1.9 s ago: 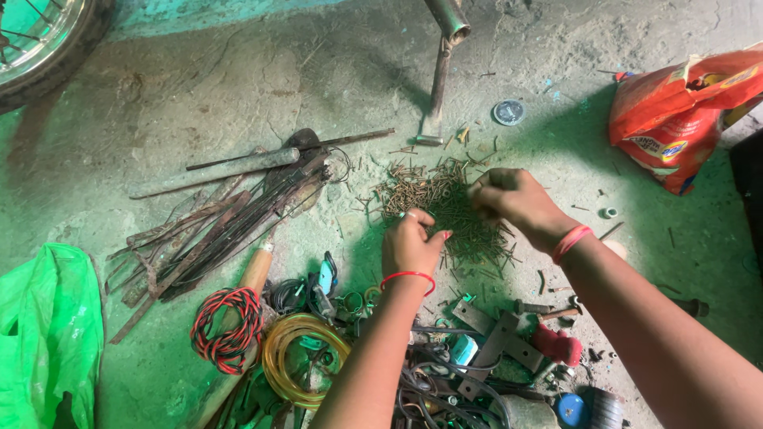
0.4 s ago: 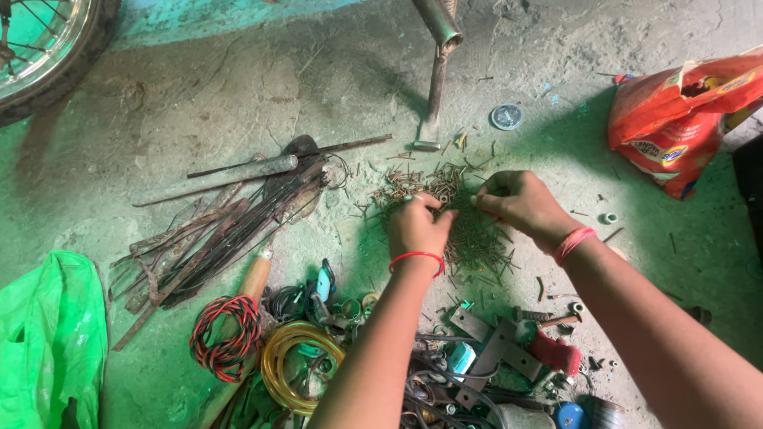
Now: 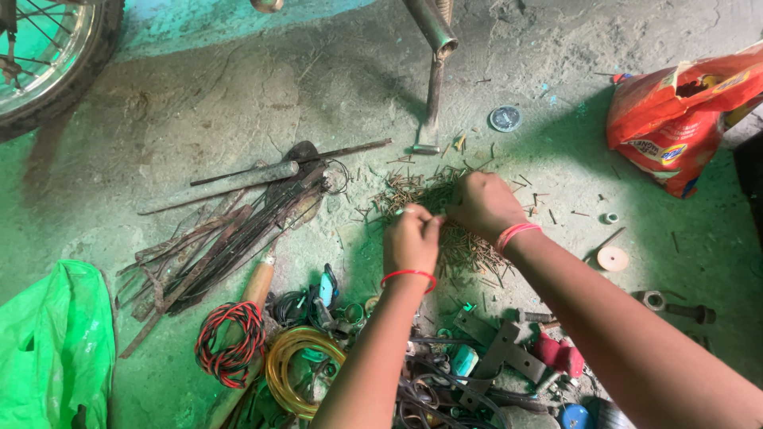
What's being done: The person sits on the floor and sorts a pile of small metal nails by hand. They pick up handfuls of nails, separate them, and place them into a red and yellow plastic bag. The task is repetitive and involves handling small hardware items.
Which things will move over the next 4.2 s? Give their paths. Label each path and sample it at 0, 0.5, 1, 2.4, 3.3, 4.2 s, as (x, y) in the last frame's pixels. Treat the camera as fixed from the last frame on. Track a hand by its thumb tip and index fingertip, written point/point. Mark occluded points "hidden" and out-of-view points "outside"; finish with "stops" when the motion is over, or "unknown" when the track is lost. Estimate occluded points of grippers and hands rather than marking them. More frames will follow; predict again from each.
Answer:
handful of small rusty nails: hidden (472, 210) hidden (462, 189) (450, 205) hidden
left hand: (439, 217)/(427, 223) (402, 211)/(402, 212) (443, 230)/(434, 218) (415, 209)/(397, 215) (383, 197)/(391, 202) (492, 190)/(497, 193)
right hand: (448, 206)/(460, 199) (462, 201)/(459, 198) (460, 213)/(464, 208) (446, 198)/(447, 192) (438, 190)/(437, 194) (476, 178)/(462, 194)

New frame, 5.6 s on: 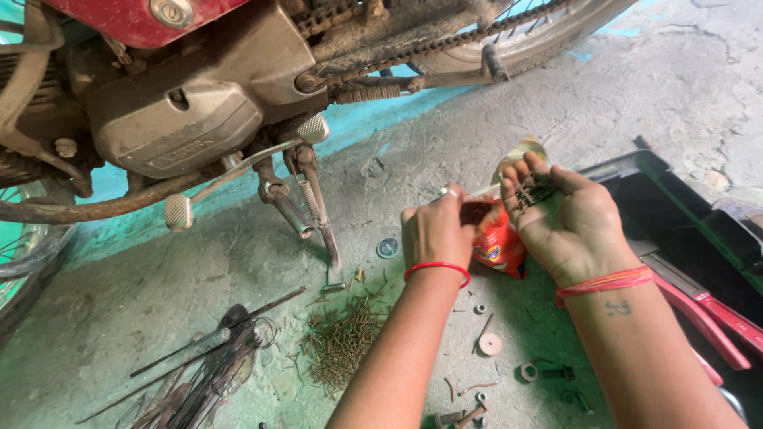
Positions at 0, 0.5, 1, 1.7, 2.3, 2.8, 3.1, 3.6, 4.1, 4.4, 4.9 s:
red and yellow plastic bag: (498, 238) (497, 228) (477, 232) (495, 223) stops
handful of small rusty nails: (532, 193) (492, 214) hidden hidden hidden hidden hidden hidden hidden hidden hidden
left hand: (479, 224)/(467, 197) (478, 230)/(474, 165) (467, 253)/(443, 200) (363, 353)/(352, 339) (347, 351)/(342, 350) (332, 337)/(332, 333) (321, 339)/(326, 332) (343, 321)/(340, 323) (331, 313)/(329, 319) (302, 319)/(314, 324) (355, 307)/(351, 307)
right hand: (553, 166)/(531, 158) (506, 181)/(477, 185) (480, 192)/(475, 176) (373, 301)/(369, 289) (371, 339)/(361, 332) (346, 329)/(356, 315) (358, 301)/(358, 304) (353, 312)/(352, 306) (346, 313)/(342, 308) (354, 293)/(353, 293) (376, 317)/(383, 311)

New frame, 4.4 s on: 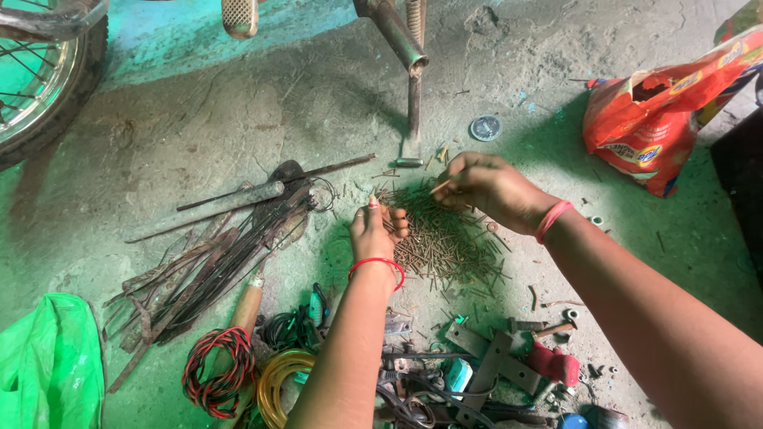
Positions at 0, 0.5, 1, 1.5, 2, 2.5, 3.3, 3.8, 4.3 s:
handful of small rusty nails: (455, 194) (470, 199) (483, 204) (474, 199) (465, 193) (463, 192) hidden hidden (429, 201)
left hand: (375, 198)/(386, 207) (439, 196)/(434, 195) (430, 183)/(425, 193) (386, 193)/(382, 195) (434, 204)/(437, 212) (390, 215)/(398, 213) (375, 223)/(369, 226) (346, 223)/(354, 223) (372, 217)/(362, 230)
right hand: (455, 177)/(454, 177) (464, 213)/(473, 208) (481, 185)/(469, 193) (434, 212)/(438, 207) (460, 162)/(459, 169) (453, 169)/(443, 167) (430, 174)/(429, 176) (410, 218)/(408, 211) (423, 174)/(417, 182)

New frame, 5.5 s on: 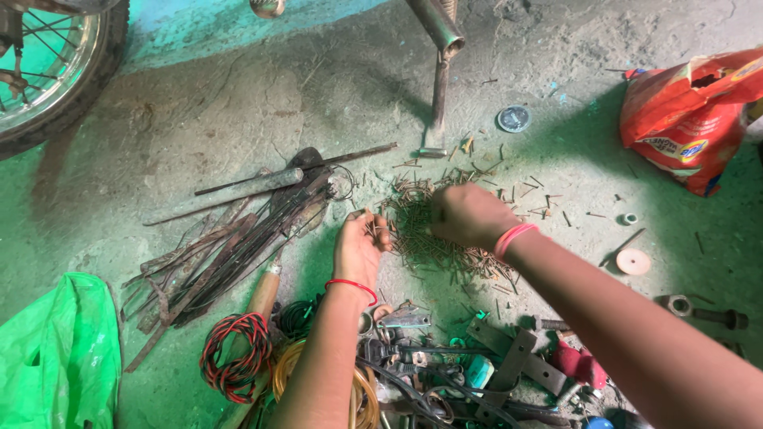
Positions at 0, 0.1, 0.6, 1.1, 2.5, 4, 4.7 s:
left hand: (362, 215)/(369, 216) (355, 216)/(366, 221) (421, 233)/(401, 230) (407, 219)/(403, 228) (425, 247)/(412, 234) (408, 228)/(400, 232) (416, 234)/(409, 236)
right hand: (435, 230)/(441, 226) (438, 233)/(447, 222) (458, 184)/(452, 195) (441, 217)/(440, 203) (444, 228)/(449, 223) (433, 219)/(435, 218) (446, 237)/(450, 226)

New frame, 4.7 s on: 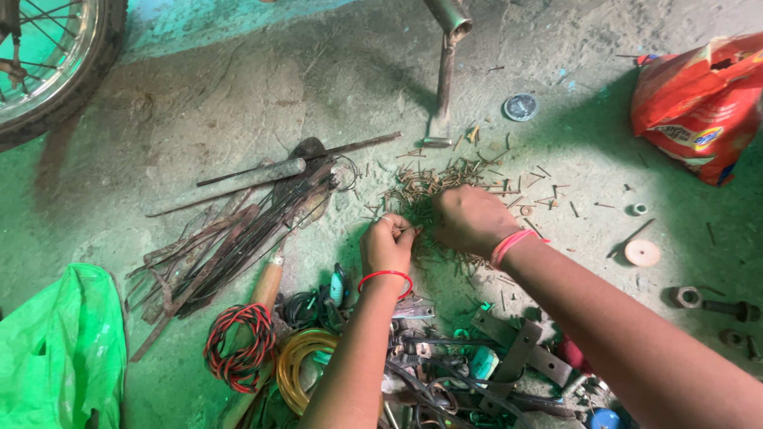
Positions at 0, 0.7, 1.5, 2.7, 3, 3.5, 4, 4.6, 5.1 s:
small bunch of rusty nails: hidden (388, 238) hidden (379, 208) hidden hidden hidden hidden (375, 212)
left hand: (413, 228)/(406, 230) (391, 208)/(387, 218) (395, 173)/(387, 172) (378, 181)/(374, 187) (407, 183)/(396, 188) (427, 198)/(418, 198) (393, 186)/(393, 195) (404, 190)/(401, 195) (360, 191)/(368, 197)
right hand: (443, 230)/(447, 219) (420, 211)/(412, 202) (463, 137)/(461, 143) (412, 149)/(419, 150) (441, 151)/(438, 163) (445, 189)/(450, 187) (460, 196)/(470, 189) (452, 196)/(461, 190) (451, 165)/(449, 174)

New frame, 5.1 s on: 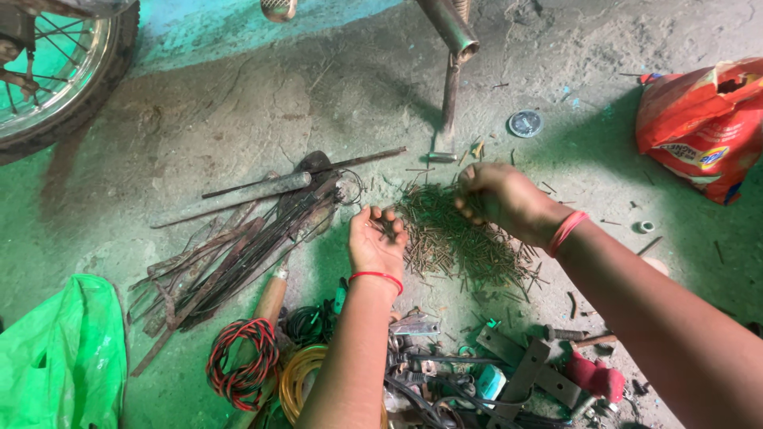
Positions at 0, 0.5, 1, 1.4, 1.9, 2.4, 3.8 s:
handful of small rusty nails: (477, 205) hidden hidden hidden (469, 196) (470, 203) outside
left hand: (368, 208)/(376, 214) (404, 220)/(398, 220) (415, 214)/(406, 216) (388, 207)/(395, 213) (416, 195)/(400, 197) (403, 187)/(413, 193) (720, 82)/(696, 66)
right hand: (462, 184)/(459, 193) (432, 231)/(438, 223) (440, 187)/(444, 193) (435, 209)/(436, 199) (459, 178)/(450, 184) (466, 174)/(454, 187) outside

